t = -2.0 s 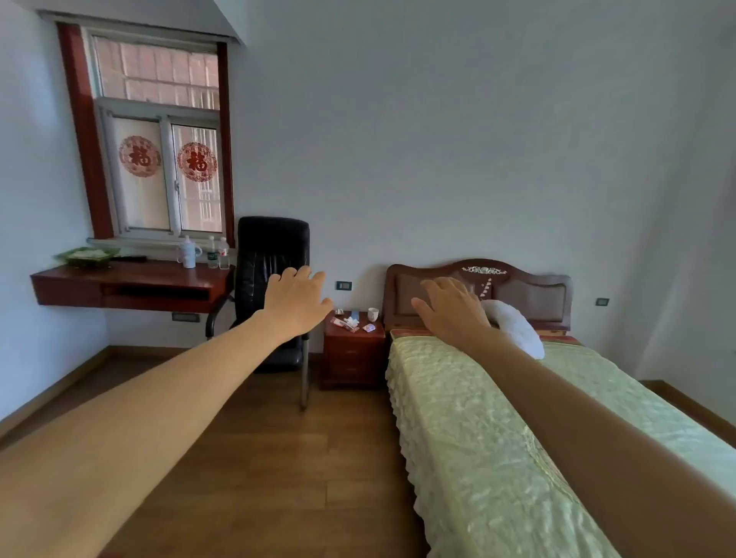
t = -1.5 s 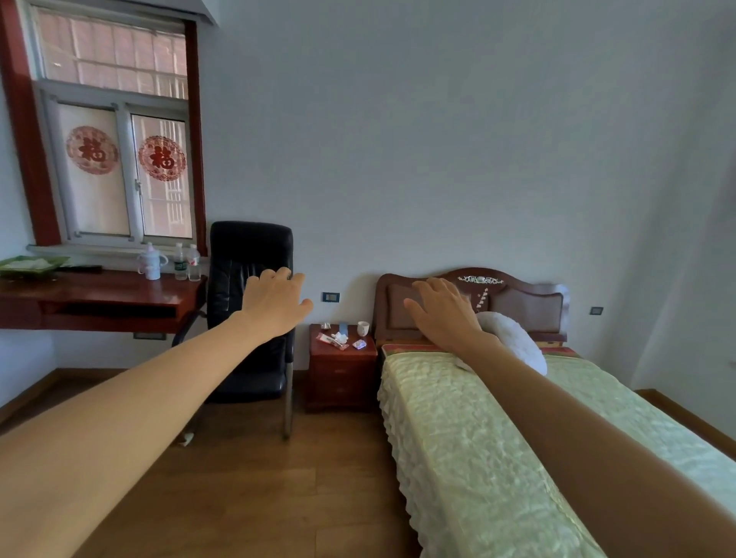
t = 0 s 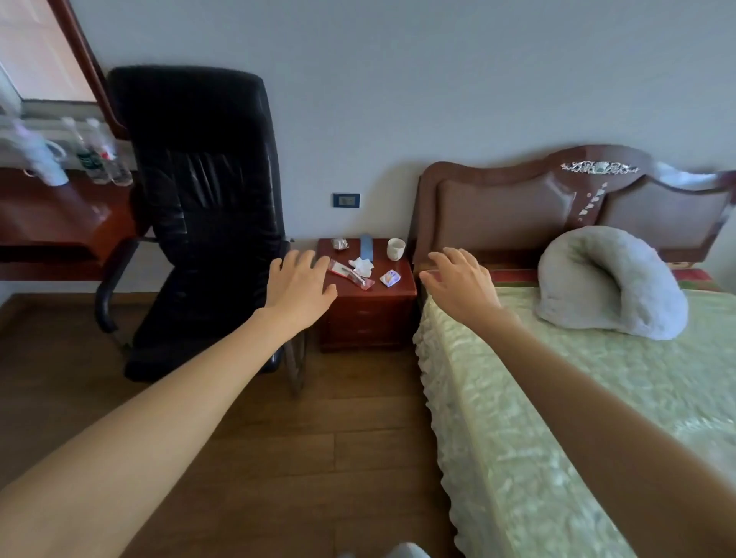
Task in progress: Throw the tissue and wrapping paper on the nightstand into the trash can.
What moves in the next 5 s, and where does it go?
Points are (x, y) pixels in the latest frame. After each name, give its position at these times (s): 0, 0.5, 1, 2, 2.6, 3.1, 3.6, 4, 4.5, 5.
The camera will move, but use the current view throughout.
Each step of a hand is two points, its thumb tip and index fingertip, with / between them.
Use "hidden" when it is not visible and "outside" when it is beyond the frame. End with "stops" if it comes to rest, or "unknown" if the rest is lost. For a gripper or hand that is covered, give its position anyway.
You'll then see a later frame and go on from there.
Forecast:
crumpled white tissue: (361, 267) (361, 267) (361, 267) (361, 267) (361, 267) (361, 261) (374, 259) (380, 255) (417, 261) (432, 337)
red plastic wrapper: (351, 275) (351, 275) (351, 275) (351, 275) (351, 275) (353, 276) (353, 279) (352, 259) (377, 241) (419, 280)
left hand: (333, 280)/(324, 253) (336, 249)/(327, 232) (346, 237)/(337, 228) (334, 259)/(329, 253) (340, 274)/(336, 267) (346, 276)/(345, 266) (348, 277)/(348, 273) (346, 260)/(345, 258) (365, 241)/(369, 236) (405, 275)/(415, 269)
right hand: (425, 270)/(433, 254) (407, 243)/(412, 235) (398, 227)/(399, 225) (372, 254)/(374, 251) (360, 271)/(361, 262) (365, 264)/(365, 261) (377, 260)/(376, 258) (380, 258)/(383, 253) (413, 263)/(421, 261) (423, 338)/(436, 340)

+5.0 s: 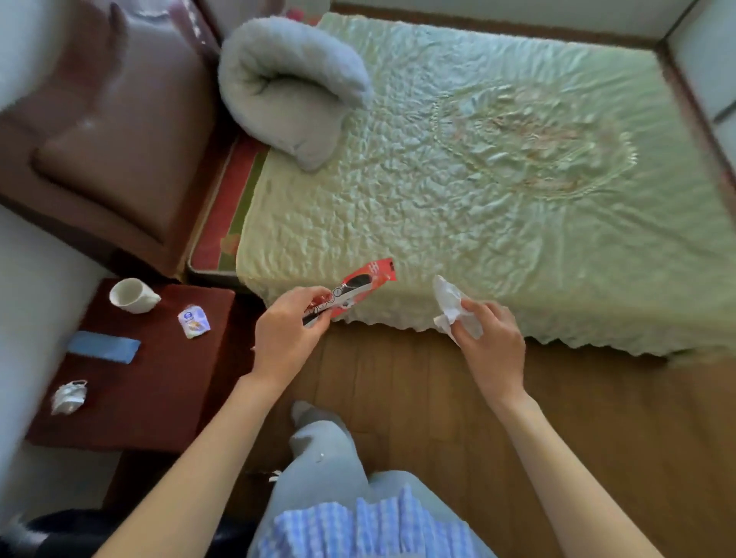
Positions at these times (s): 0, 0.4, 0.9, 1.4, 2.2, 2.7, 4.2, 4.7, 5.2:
crumpled white tissue: (452, 308) (698, 461) outside outside outside outside outside outside outside
red plastic wrapper: (346, 293) (580, 380) outside outside outside outside outside outside outside
left hand: (332, 314)/(327, 294) (568, 404)/(570, 379) outside outside outside outside outside outside outside
right hand: (453, 322)/(461, 305) (710, 485)/(729, 476) outside outside outside outside outside outside outside

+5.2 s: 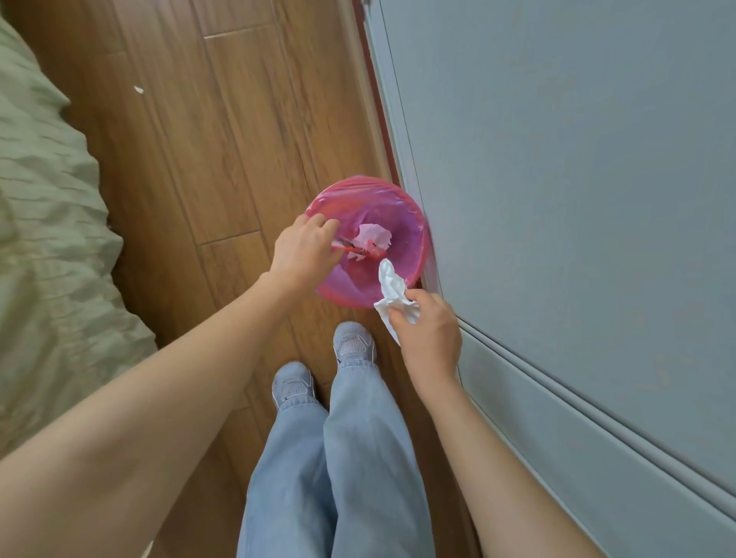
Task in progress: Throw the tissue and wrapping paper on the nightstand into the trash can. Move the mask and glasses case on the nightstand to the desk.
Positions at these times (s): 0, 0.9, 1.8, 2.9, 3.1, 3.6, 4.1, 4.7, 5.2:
crumpled white tissue: (393, 296) (371, 252) (371, 252) hidden hidden hidden hidden hidden hidden
red plastic wrapper: (351, 249) (335, 249) (335, 249) hidden hidden hidden hidden hidden hidden
left hand: (335, 248)/(329, 229) (264, 275)/(256, 240) unknown
right hand: (395, 306)/(404, 297) (353, 255)/(370, 229) unknown

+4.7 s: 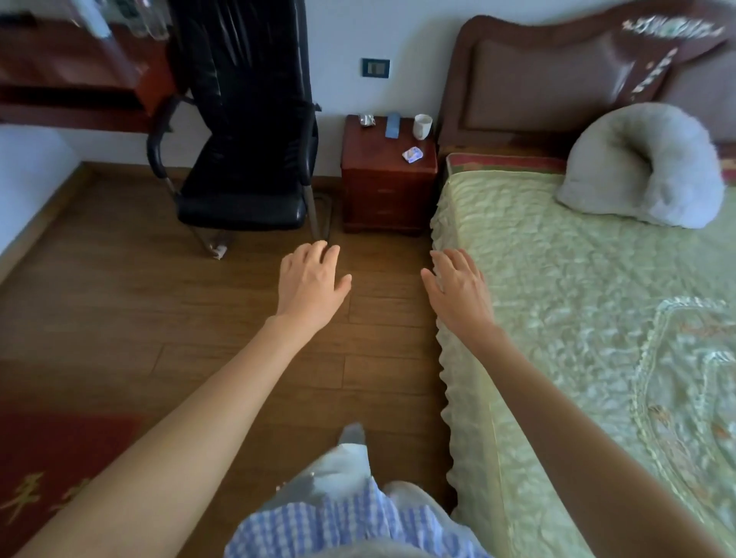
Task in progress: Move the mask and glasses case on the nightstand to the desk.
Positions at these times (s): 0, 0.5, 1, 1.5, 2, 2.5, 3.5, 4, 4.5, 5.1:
bundled white mask: (367, 120) (367, 120) (367, 120) (367, 120) (367, 120) (367, 120) (367, 120) (368, 123) (366, 123) (363, 85)
blue glasses case: (392, 125) (392, 125) (392, 125) (392, 125) (392, 125) (392, 125) (391, 125) (387, 123) (387, 115) (390, 82)
left hand: (346, 275)/(332, 247) (365, 176)/(355, 158) (399, 120)/(390, 108) (393, 96)/(386, 87) (397, 95)/(389, 91) (385, 105)/(377, 102) (366, 123)/(363, 114) (368, 129)/(365, 119) (368, 128)/(363, 120) (370, 92)/(358, 81)
right hand: (428, 270)/(437, 253) (432, 178)/(439, 167) (448, 110)/(453, 106) (433, 87)/(437, 85) (428, 86)/(430, 89) (404, 97)/(405, 97) (384, 130)/(398, 124) (386, 129)/(395, 119) (386, 121)/(394, 111) (397, 89)/(394, 76)

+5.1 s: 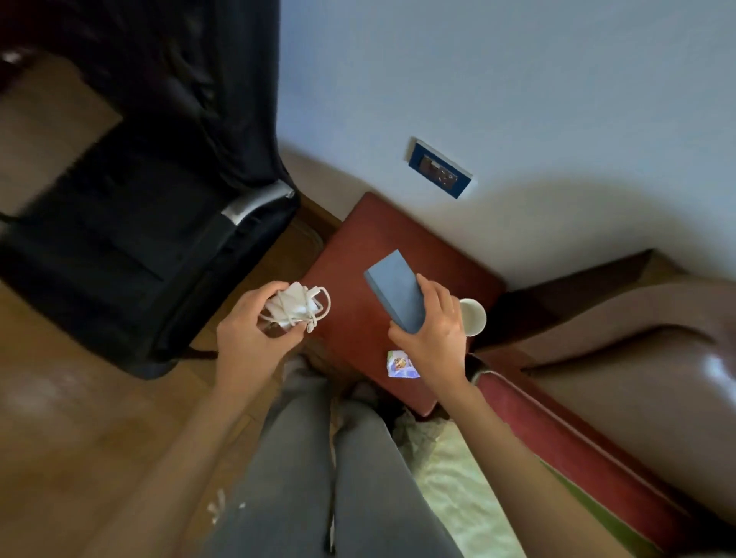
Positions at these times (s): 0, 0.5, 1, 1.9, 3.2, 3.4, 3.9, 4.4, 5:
bundled white mask: (294, 306) outside outside outside outside outside outside outside outside
blue glasses case: (398, 291) (107, 413) outside outside outside outside outside outside outside
left hand: (303, 330)/(288, 290) outside outside outside outside outside outside outside outside
right hand: (394, 327)/(419, 281) (147, 452)/(132, 368) outside outside outside outside outside outside outside

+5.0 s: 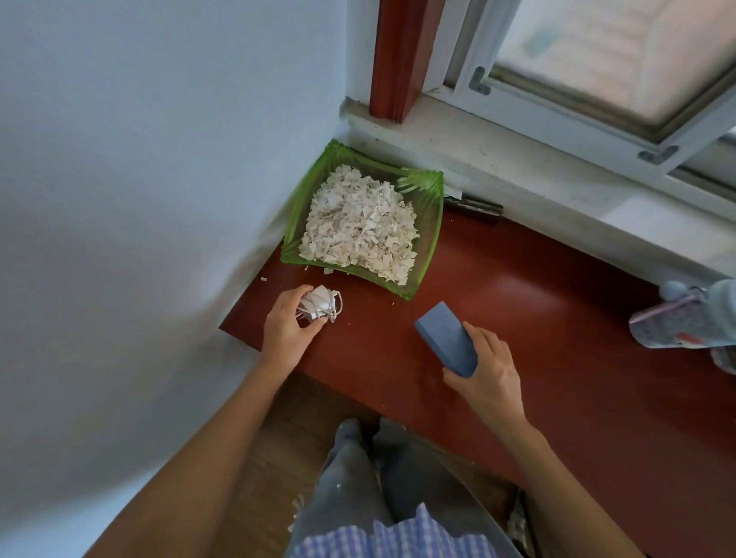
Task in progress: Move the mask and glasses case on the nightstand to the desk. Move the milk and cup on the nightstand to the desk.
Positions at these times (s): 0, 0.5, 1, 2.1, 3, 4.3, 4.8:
blue glasses case: (446, 338) (450, 328) (474, 333) (456, 237) (477, 248) hidden hidden
left hand: (325, 322)/(311, 290) (335, 324)/(317, 283) (390, 383)/(383, 348) (391, 382)/(383, 346) (394, 378)/(390, 351) outside outside
right hand: (444, 370)/(467, 323) (450, 360)/(469, 312) (472, 365)/(491, 319) (465, 267)/(467, 227) (503, 384)/(515, 365) outside outside

